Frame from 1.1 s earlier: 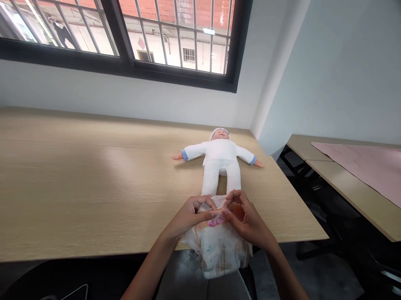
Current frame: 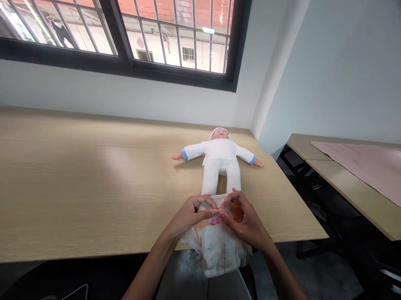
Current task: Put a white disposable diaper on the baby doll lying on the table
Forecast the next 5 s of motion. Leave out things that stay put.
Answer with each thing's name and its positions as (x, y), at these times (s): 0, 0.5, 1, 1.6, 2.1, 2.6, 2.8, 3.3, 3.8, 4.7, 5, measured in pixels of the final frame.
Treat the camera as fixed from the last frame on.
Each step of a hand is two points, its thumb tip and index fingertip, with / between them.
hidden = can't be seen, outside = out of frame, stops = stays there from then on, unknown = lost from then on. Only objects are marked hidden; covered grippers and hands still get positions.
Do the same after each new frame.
white disposable diaper: (219, 235) (219, 236) (219, 239) (219, 241) (219, 242) (219, 240) (219, 240) (218, 241) stops
left hand: (220, 213)/(216, 214) (220, 216)/(218, 213) (223, 219)/(217, 221) (223, 222)/(215, 224) (223, 224)/(214, 224) (221, 217)/(214, 223) (221, 217)/(214, 224) (220, 216)/(216, 221) (223, 217)/(218, 222) (223, 220)/(215, 225) (222, 219)/(214, 225)
right hand: (221, 215)/(227, 207) (222, 220)/(222, 204) (222, 216)/(225, 204) (221, 213)/(226, 207) (221, 210)/(231, 207) (225, 222)/(224, 203) (221, 227)/(221, 203) (221, 230)/(219, 205) (224, 236)/(221, 207) (221, 225)/(225, 201) (219, 228)/(223, 202)

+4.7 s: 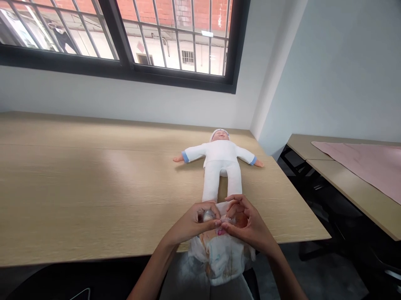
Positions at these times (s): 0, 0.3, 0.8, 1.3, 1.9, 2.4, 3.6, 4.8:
white disposable diaper: (221, 244) (221, 245) (220, 245) (218, 243) (219, 242) (221, 242) (222, 240) (224, 236)
left hand: (224, 222)/(216, 227) (223, 221)/(215, 227) (223, 221)/(216, 226) (222, 216)/(216, 224) (220, 214)/(216, 218) (222, 223)/(218, 221) (218, 224)/(218, 212) (220, 215)/(221, 203)
right hand: (223, 227)/(226, 202) (221, 230)/(224, 203) (221, 236)/(221, 205) (218, 228)/(219, 202) (221, 234)/(221, 208) (228, 222)/(228, 201) (235, 216)/(234, 196) (241, 205)/(241, 195)

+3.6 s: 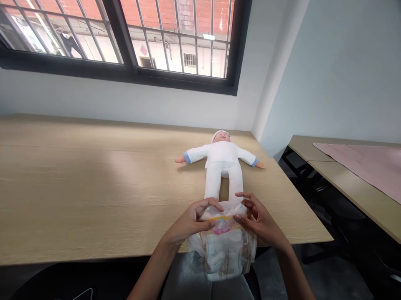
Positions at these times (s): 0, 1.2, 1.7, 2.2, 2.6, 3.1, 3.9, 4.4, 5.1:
left hand: (220, 225)/(220, 213) (222, 215)/(223, 204) (224, 218)/(225, 206) (231, 220)/(219, 198) (231, 219)/(219, 198) (230, 222)/(219, 198) stops
right hand: (236, 216)/(235, 196) (243, 205)/(242, 196) (245, 206)/(245, 202) (245, 210)/(246, 200) (227, 221)/(217, 205) (227, 223)/(216, 214) (229, 219)/(226, 206) (234, 205)/(232, 203) (230, 220)/(224, 209)

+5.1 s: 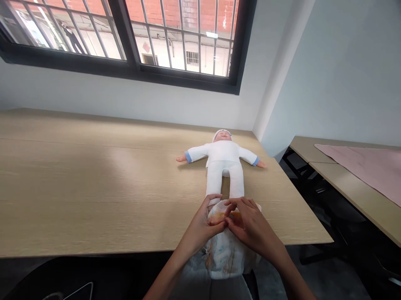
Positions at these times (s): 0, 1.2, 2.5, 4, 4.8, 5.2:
right hand: (230, 219)/(225, 208) (231, 220)/(222, 203) (237, 219)/(231, 212) (235, 221)/(224, 208) (239, 222)/(230, 211) (237, 224)/(228, 209)

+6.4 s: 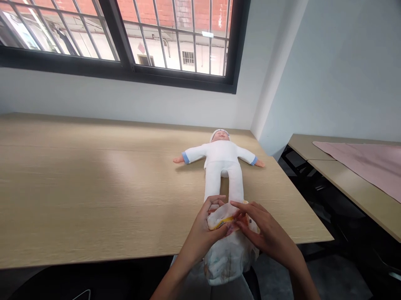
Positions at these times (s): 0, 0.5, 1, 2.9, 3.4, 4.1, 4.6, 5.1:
white disposable diaper: (228, 244) (228, 245) (228, 246) (238, 250) (263, 236) (276, 193) (260, 210) (258, 212)
baby doll in white outfit: (222, 162) (222, 162) (222, 162) (224, 163) (222, 161) (220, 158) (221, 142) (219, 143)
left hand: (233, 222)/(225, 201) (231, 222)/(227, 202) (233, 227)/(228, 204) (215, 201)/(228, 216) unknown
right hand: (240, 224)/(230, 203) (239, 223)/(230, 203) (238, 224)/(238, 199) (265, 248)/(259, 238) (290, 225)/(285, 222) (278, 223)/(273, 210) (253, 192)/(252, 178) (246, 166)/(248, 163)

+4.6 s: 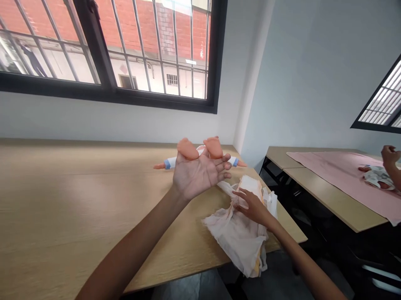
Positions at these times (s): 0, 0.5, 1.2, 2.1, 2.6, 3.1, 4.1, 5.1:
white disposable diaper: (242, 223) (242, 226) (232, 221) (207, 216) hidden hidden (202, 206) (204, 210)
baby doll in white outfit: (200, 162) (197, 162) (194, 160) (188, 158) (192, 160) (210, 172) (205, 183) (203, 180)
left hand: (199, 144)/(219, 145) (189, 141)/(206, 148) (187, 142)/(203, 146) (180, 132)/(201, 135) (189, 138)/(213, 142) (202, 193)/(224, 201) (183, 245)/(208, 231) (187, 214)/(188, 196)
right hand: (235, 206)/(234, 192) (228, 180)/(231, 178) (214, 202)/(219, 181) (189, 187)/(191, 177) unknown

